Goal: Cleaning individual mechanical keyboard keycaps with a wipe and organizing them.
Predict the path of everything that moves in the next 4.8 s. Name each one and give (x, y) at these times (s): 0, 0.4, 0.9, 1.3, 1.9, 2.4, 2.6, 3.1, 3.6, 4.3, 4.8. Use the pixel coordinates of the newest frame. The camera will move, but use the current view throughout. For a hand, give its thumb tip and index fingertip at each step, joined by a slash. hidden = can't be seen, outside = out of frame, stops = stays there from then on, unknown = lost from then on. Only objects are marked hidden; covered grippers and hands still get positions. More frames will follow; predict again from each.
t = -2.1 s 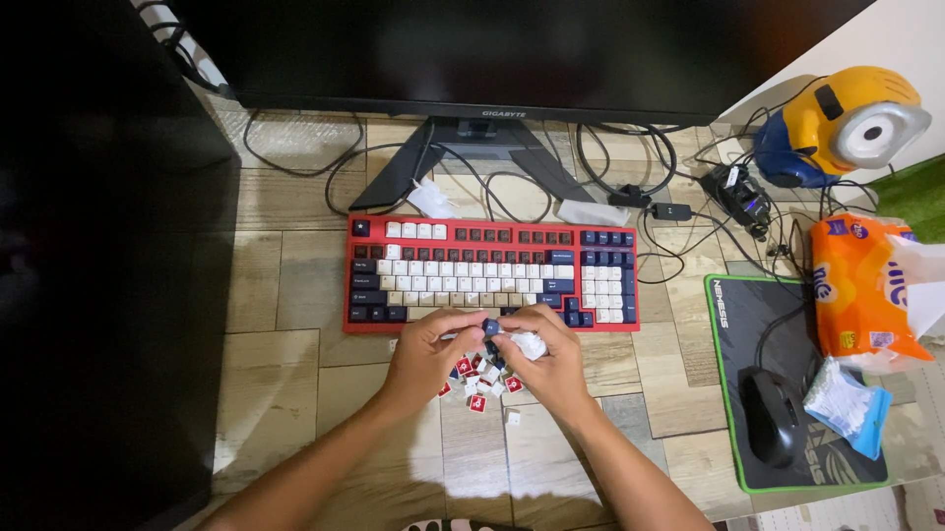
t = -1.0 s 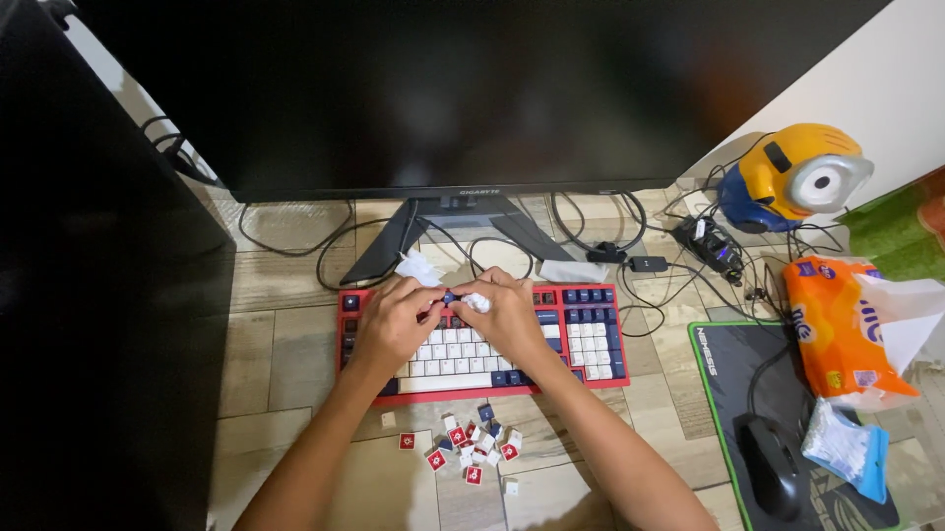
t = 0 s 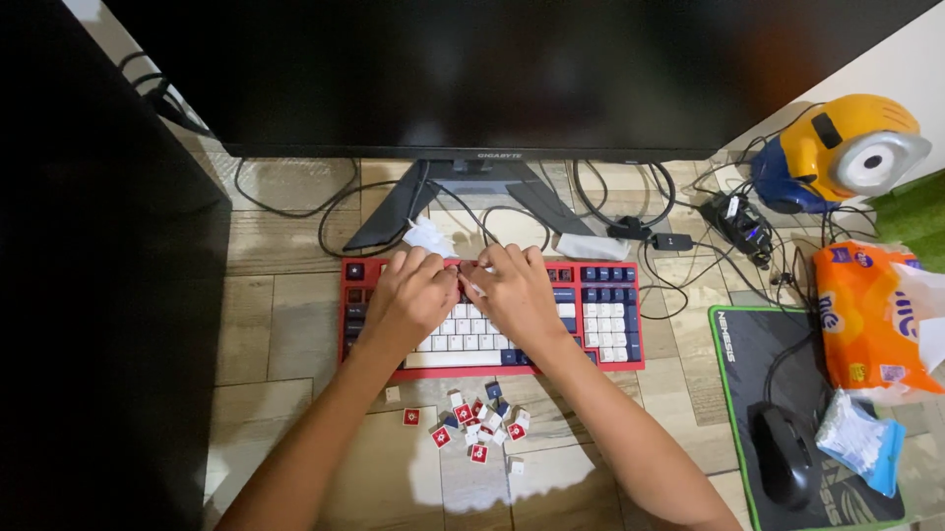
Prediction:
crumpled white wipe: (496, 290) (502, 296) (545, 345) (548, 339) (533, 349) (529, 370) (527, 374) (526, 374) (533, 354) (526, 377) (531, 365)
navy blue keycap: (493, 389) (493, 389) (493, 389) (498, 396) (485, 345) (495, 358) stops
left hand: (455, 284)/(449, 276) (456, 293)/(455, 272) (472, 377)/(479, 375) (473, 391)/(482, 384) (483, 359)/(490, 333) (482, 356)/(498, 339) (484, 359)/(494, 347) (484, 360)/(496, 349) (483, 360)/(492, 338) (491, 366)/(499, 344) (489, 365)/(497, 345)
right hand: (464, 281)/(468, 270) (477, 290)/(479, 270) (575, 320)/(547, 321) (549, 342)/(550, 315) (523, 356)/(530, 329) (503, 373)/(510, 343) (500, 373)/(507, 350) (500, 374)/(508, 353) (519, 362)/(525, 337) (508, 374)/(507, 357) (516, 361)/(515, 342)

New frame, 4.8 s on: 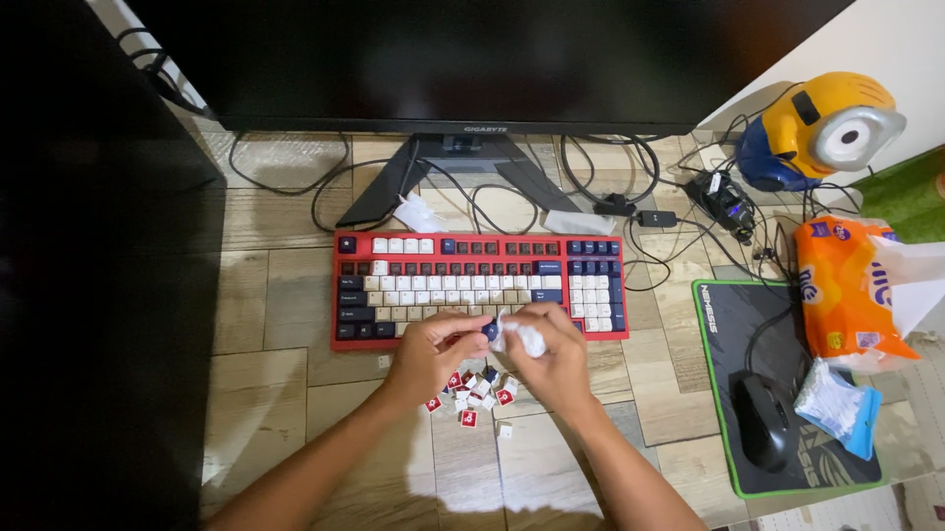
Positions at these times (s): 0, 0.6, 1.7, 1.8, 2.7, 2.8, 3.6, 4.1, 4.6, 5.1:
right hand: (508, 336)/(507, 317) (497, 350)/(497, 337) (505, 343)/(508, 328) (509, 341)/(512, 325) (507, 344)/(511, 329) (510, 333)/(511, 327) (500, 353)/(502, 339) (510, 345)/(514, 328) (504, 339)/(510, 328) (496, 340)/(505, 319)

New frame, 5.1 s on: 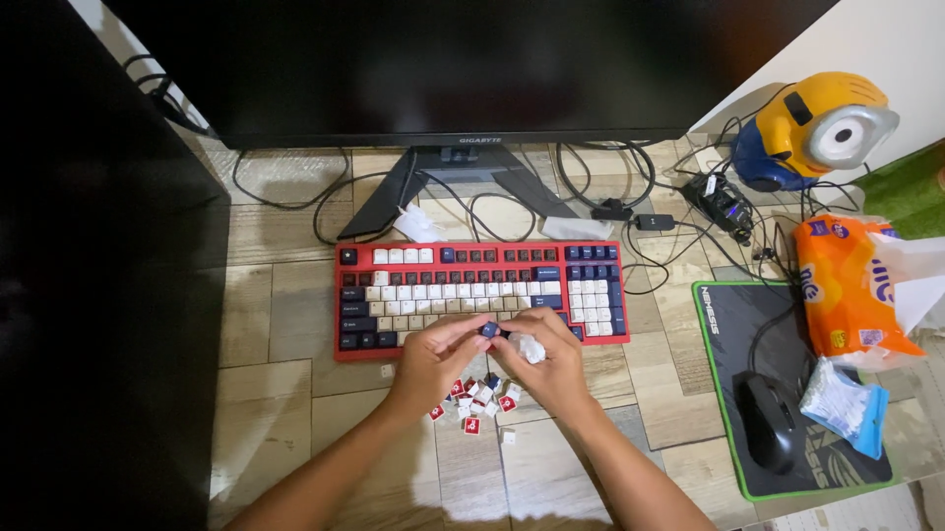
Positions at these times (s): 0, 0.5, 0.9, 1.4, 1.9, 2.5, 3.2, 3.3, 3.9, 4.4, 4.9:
crumpled white wipe: (527, 348) (516, 292) (497, 261) (499, 265) (495, 272) (524, 302) (514, 343) (515, 346) (508, 366) (519, 357) (524, 347)
navy blue keycap: (489, 329) (482, 281) (468, 254) (469, 258) (474, 255) (466, 253) stops
white keycap: hidden hidden hidden hidden hidden hidden hidden hidden (471, 345) (473, 343) (466, 366)
left hand: (481, 344)/(488, 319) (471, 293)/(477, 269) (458, 269)/(459, 249) (461, 269)/(464, 253) (462, 264)/(459, 261) (462, 301)/(467, 285) (455, 384)/(464, 366) (463, 376)/(475, 356) (469, 360)/(476, 335) (473, 359)/(473, 331) (457, 369)/(465, 359)
right hand: (495, 344)/(504, 323) (488, 296)/(494, 272) (475, 266)/(475, 248) (476, 269)/(477, 251) (481, 273)/(475, 257) (524, 317)/(514, 274) (510, 346)/(523, 313) (511, 345)/(514, 324) (493, 373)/(494, 356) (502, 358)/(504, 345) (509, 345)/(511, 336)

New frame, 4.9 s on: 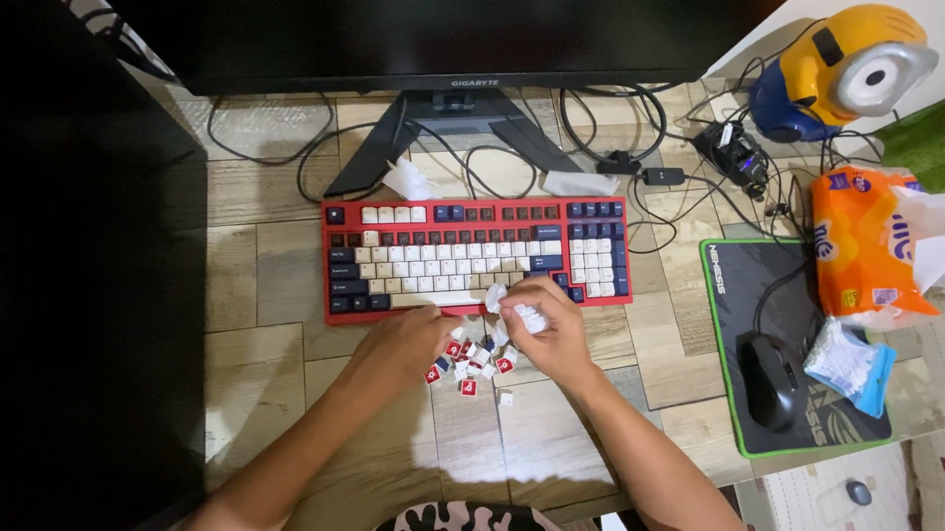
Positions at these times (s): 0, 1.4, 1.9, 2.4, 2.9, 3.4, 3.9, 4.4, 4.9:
crumpled white wipe: (518, 314) (494, 335) (502, 331) (501, 330) (503, 325) (504, 327) (525, 310) (503, 328) (500, 340)
white keycap: (458, 333) (466, 331) (469, 320) (471, 319) (472, 316) (471, 317) (469, 314) (473, 317) (471, 325)
left hand: (449, 336)/(457, 325) (462, 327)/(471, 329) (462, 334)/(463, 335) (466, 330)/(467, 326) (464, 326)/(466, 323) (464, 324)/(468, 322) (463, 321)/(468, 318) (470, 328)/(473, 314) (467, 331)/(467, 320)
right hand: (502, 312)/(505, 303) (480, 343)/(478, 325) (485, 332)/(484, 318) (488, 329)/(484, 315) (492, 325)/(487, 310) (488, 328)/(482, 315) (514, 306)/(513, 291) (488, 330)/(482, 314) (489, 339)/(480, 324)

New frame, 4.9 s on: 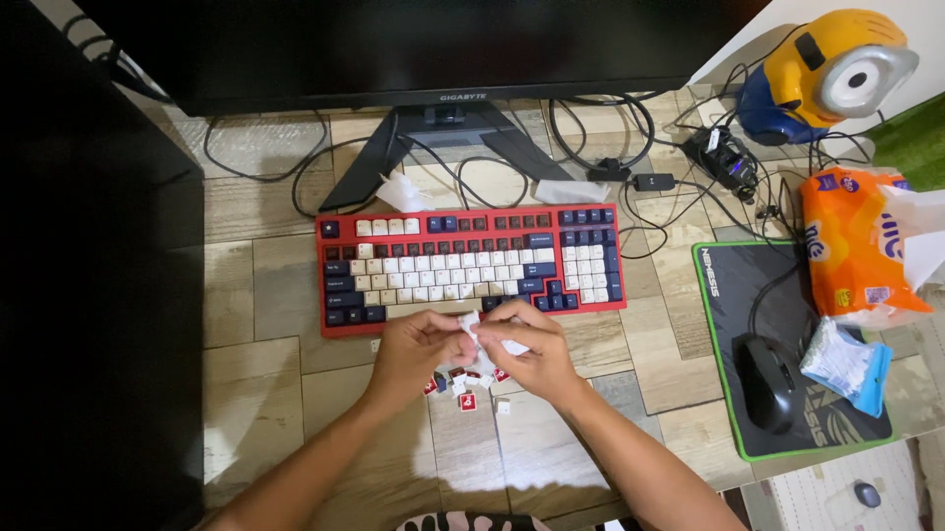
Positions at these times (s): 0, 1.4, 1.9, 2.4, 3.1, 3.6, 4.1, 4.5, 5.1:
crumpled white wipe: (496, 345) (516, 325) (502, 339) (505, 340) (506, 346) (537, 291) (549, 239) stops
white keycap: (468, 330) (466, 318) (465, 324) (471, 331) (472, 332) (502, 282) (521, 224) (523, 218) (515, 214)
left hand: (464, 337)/(464, 326) (455, 326)/(465, 308) (462, 336)/(468, 308) (467, 343)/(469, 318) (467, 345)/(471, 325) (488, 300)/(494, 278) (512, 235)/(511, 219) (513, 234)/(514, 221) (512, 234)/(509, 237)
right hand: (486, 344)/(476, 329) (498, 323)/(497, 310) (482, 341)/(476, 331) (487, 341)/(479, 328) (483, 346)/(486, 332) (509, 297)/(509, 271) (524, 238)/(524, 219) (525, 238)/(525, 217) (524, 234)/(521, 223)

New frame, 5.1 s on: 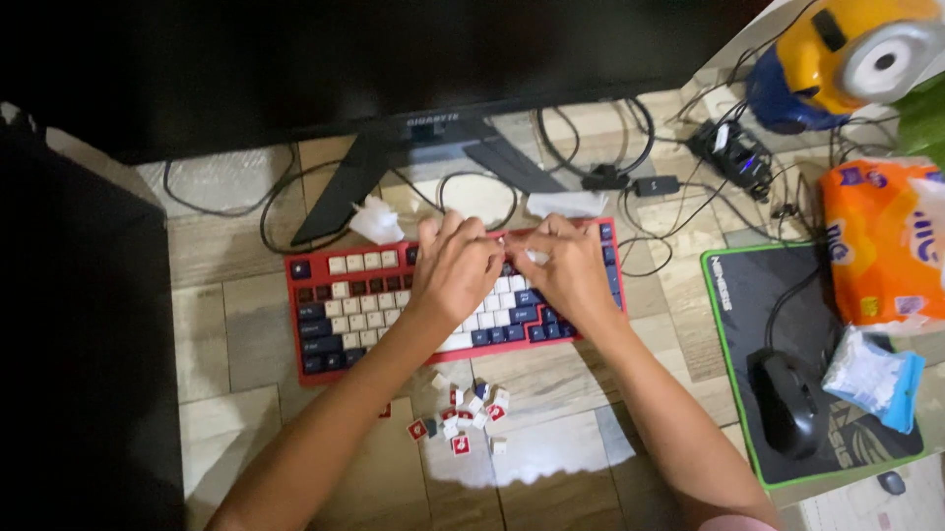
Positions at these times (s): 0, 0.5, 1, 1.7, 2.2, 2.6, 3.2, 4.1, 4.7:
crumpled white wipe: (537, 257) (535, 257) (556, 309) (516, 348) (505, 336) (495, 348) (501, 342) stops
white keycap: hidden hidden hidden hidden (457, 332) (465, 339) (473, 335) (476, 344) (481, 343)
left hand: (501, 255)/(498, 258) (497, 263)/(497, 263) (514, 418)/(497, 391) (493, 384)/(487, 369) (460, 350)/(458, 317) (469, 357)/(461, 316) (474, 359)/(468, 327) (477, 364)/(463, 319) (481, 369)/(471, 327)
right hand: (514, 255)/(510, 243) (511, 256)/(511, 245) (526, 301)/(528, 287) (516, 345)/(511, 316) (496, 350)/(507, 311) (488, 356)/(488, 327) (490, 342)/(492, 329) (482, 357)/(491, 347) (487, 348)/(494, 339)

